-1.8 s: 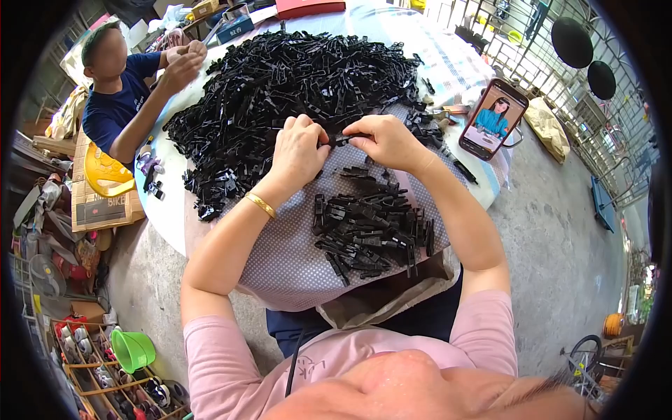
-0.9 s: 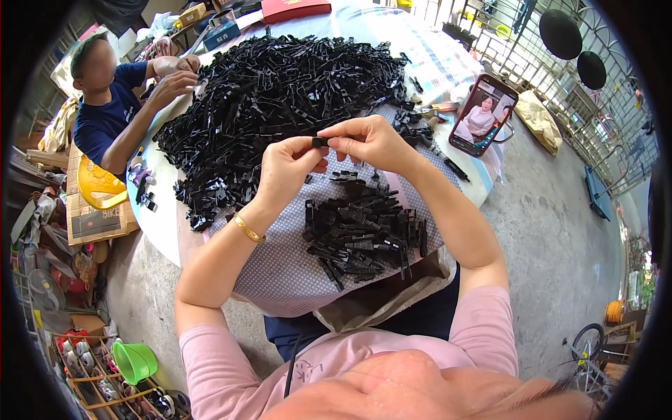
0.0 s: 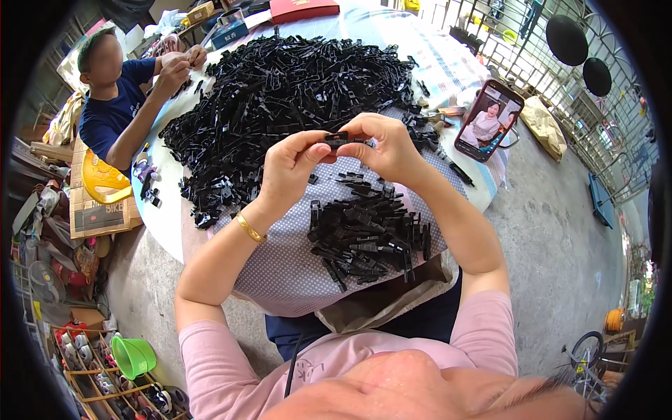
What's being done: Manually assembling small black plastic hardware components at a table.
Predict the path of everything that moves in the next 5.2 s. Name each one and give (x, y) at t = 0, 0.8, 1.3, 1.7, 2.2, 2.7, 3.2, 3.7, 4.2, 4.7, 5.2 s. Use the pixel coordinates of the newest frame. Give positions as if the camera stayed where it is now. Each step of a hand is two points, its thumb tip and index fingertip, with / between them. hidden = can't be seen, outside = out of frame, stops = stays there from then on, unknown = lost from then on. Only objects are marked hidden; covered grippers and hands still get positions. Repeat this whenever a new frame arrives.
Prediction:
black plastic clip: hidden (359, 142) (328, 144) (320, 141) (321, 139) (334, 138) (336, 145) hidden hidden hidden hidden
black plastic clip: hidden hidden hidden hidden hidden hidden hidden hidden (333, 146) (346, 119) (336, 139)
left hand: (324, 145)/(329, 139) (300, 159)/(292, 155) (324, 151)/(322, 147) (321, 151)/(322, 148) (320, 148)/(323, 144) (320, 147)/(325, 141) (324, 152)/(330, 141) (358, 236)/(370, 209) (322, 164)/(327, 149) (324, 142)/(324, 140) (328, 145)/(325, 144)
right hand: (337, 157)/(341, 133) (364, 148)/(359, 137) (339, 139)/(331, 129) (332, 143)/(330, 138) (332, 146)/(330, 133) (337, 151)/(338, 128) (336, 160)/(345, 139) (358, 122)/(352, 107) (333, 146)/(334, 139) (345, 122)/(343, 103) (331, 148)/(335, 137)

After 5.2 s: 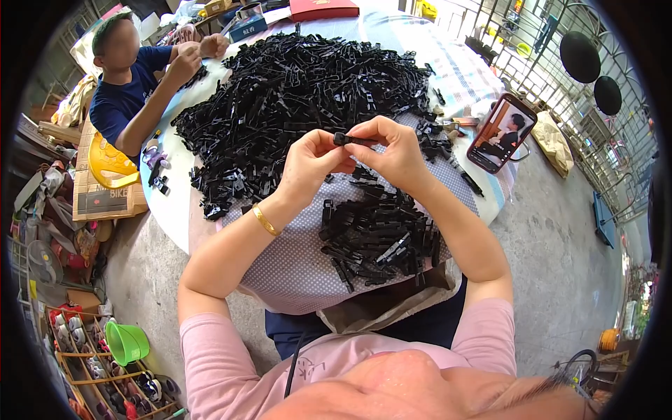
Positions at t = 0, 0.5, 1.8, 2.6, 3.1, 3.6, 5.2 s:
small black plastic cap: hidden hidden hidden (330, 135) (333, 137) (337, 150) hidden
black plastic clip: hidden hidden hidden (379, 141) (350, 146) (341, 149) hidden
left hand: (344, 145)/(341, 144) (337, 144)/(341, 139) (350, 172)/(358, 153) (319, 131)/(329, 128) (319, 134)/(324, 131) (331, 146)/(337, 139) (348, 163)/(365, 154)
right hand: (348, 148)/(353, 138) (347, 148)/(353, 127) (391, 116)/(382, 97) (382, 139)/(382, 136) (361, 150)/(350, 141) (353, 157)/(348, 148) (389, 117)/(369, 97)

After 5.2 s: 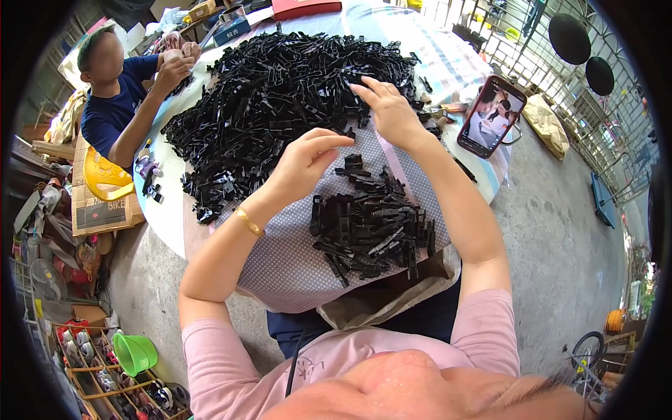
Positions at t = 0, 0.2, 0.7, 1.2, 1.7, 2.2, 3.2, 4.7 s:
small black plastic cap: hidden hidden (332, 139) (325, 133) (314, 123) (314, 129) (326, 129) hidden
black plastic clip: hidden hidden hidden (356, 99) (329, 135) hidden hidden hidden
black plastic clip: hidden hidden hidden hidden (307, 215) (305, 213) (333, 130) hidden
large bunch of assembled black clips: (371, 228) (371, 228) (371, 228) (371, 228) (371, 228) (371, 228) (371, 228) (394, 268)
left hand: (336, 157)/(352, 147) (344, 165)/(357, 157) (326, 147)/(331, 132) (317, 134)/(322, 120) (305, 124)/(308, 117) (305, 131)/(309, 123) (322, 144)/(323, 119) (359, 298)/(409, 248)
right hand: (376, 108)/(354, 89) (366, 113)/(354, 96) (359, 112)/(365, 108) (361, 105)/(361, 95) (342, 145)/(333, 137) (308, 228)/(307, 210) (339, 135)/(334, 119) (401, 297)/(406, 253)

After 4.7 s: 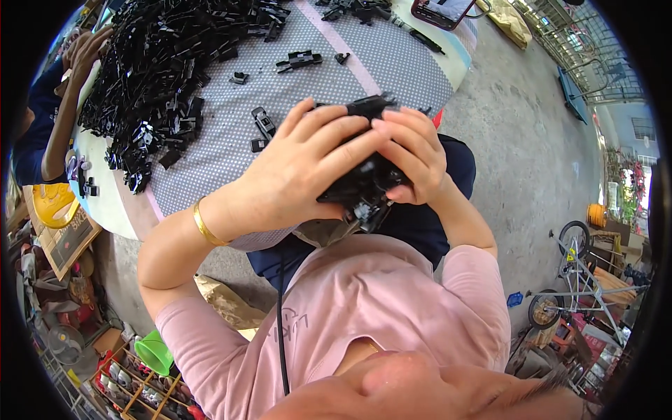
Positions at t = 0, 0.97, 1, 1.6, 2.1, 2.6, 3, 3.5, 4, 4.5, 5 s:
small bunch of assembled black clips: hidden (328, 126) (328, 126) (328, 126) (328, 126) (311, 119) (328, 147) hidden hidden hidden hidden
brown sack: (328, 229) (396, 178) (396, 179) (368, 195) (365, 200) (359, 222) stops
handful of loose black plastic parts: hidden hidden hidden hidden hidden hidden hidden hidden (135, 32) (158, 20) (259, 16)
left hand: (332, 210)/(379, 134) (351, 230)/(373, 217) (350, 220)/(371, 207) (280, 85)/(291, 67) (261, 159)/(267, 87) (284, 154)/(278, 98) (308, 175)/(335, 103) (347, 226)/(389, 200) (213, 116)/(197, 88) outside/(160, 2) (258, 16)/outside
right hand: (382, 197)/(375, 141) (374, 217)/(369, 215) (378, 229)/(372, 225) (381, 227)/(377, 222) (387, 203)/(382, 185) (308, 135)/(292, 79) (339, 193)/(337, 140) (395, 197)/(398, 195) (355, 192)/(340, 184) (372, 113)/(368, 101) outside

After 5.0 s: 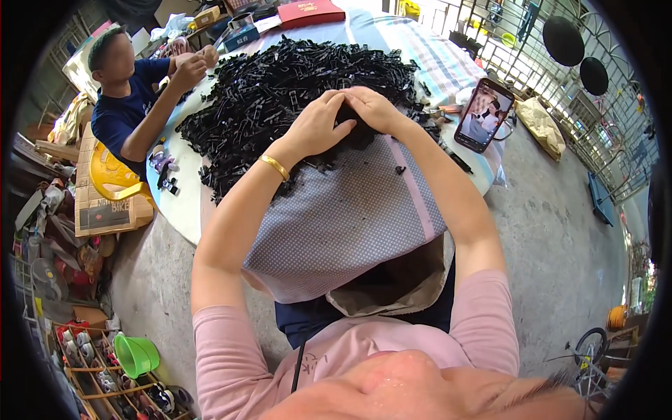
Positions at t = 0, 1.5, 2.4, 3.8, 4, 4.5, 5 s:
handful of loose black plastic parts: (346, 124) (338, 147) hidden hidden hidden hidden hidden
black plastic clip: hidden (352, 110) (330, 138) (319, 137) (320, 138) (328, 140) (364, 214)
left hand: (346, 124)/(342, 99) (317, 144)/(317, 128) (318, 141)/(323, 122) (316, 147)/(314, 124) (320, 148)/(321, 130) (322, 152)/(317, 115) (362, 215)/(370, 199)
right hand: (342, 102)/(339, 89) (362, 105)/(350, 103) (339, 134)/(337, 138) (334, 146)/(328, 133) (333, 147)/(327, 133) (334, 152)/(330, 132) (338, 151)/(330, 141)

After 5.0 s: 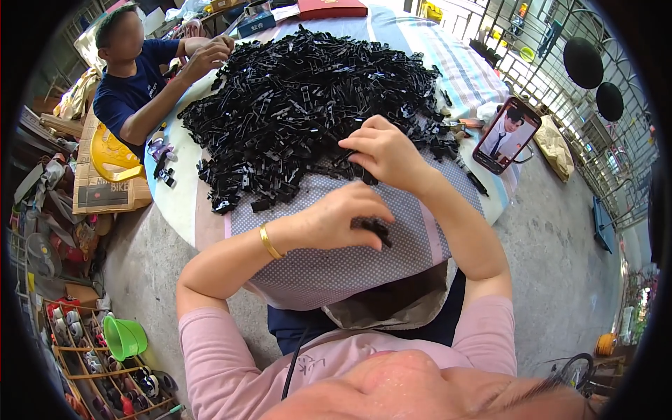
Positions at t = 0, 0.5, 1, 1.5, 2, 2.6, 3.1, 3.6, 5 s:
black plastic clip: hidden (346, 142) (340, 145) (336, 146) (337, 152) (340, 147) (347, 150) (371, 215) (367, 218)
left hand: (373, 231)/(384, 215) (308, 157)/(298, 144) (303, 155)/(308, 139) (327, 157)/(329, 127) (331, 162)/(330, 137) (330, 156)/(338, 131) (334, 162)/(334, 124) (360, 223)/(371, 205) (325, 148)/(333, 135)
right hand: (354, 156)/(347, 145) (359, 142)/(359, 138) (353, 150)/(350, 143) (347, 148)/(336, 141) (354, 148)/(338, 139) (356, 150)/(347, 140) (348, 163)/(347, 138) (350, 156)/(345, 151) (345, 161)/(334, 146)

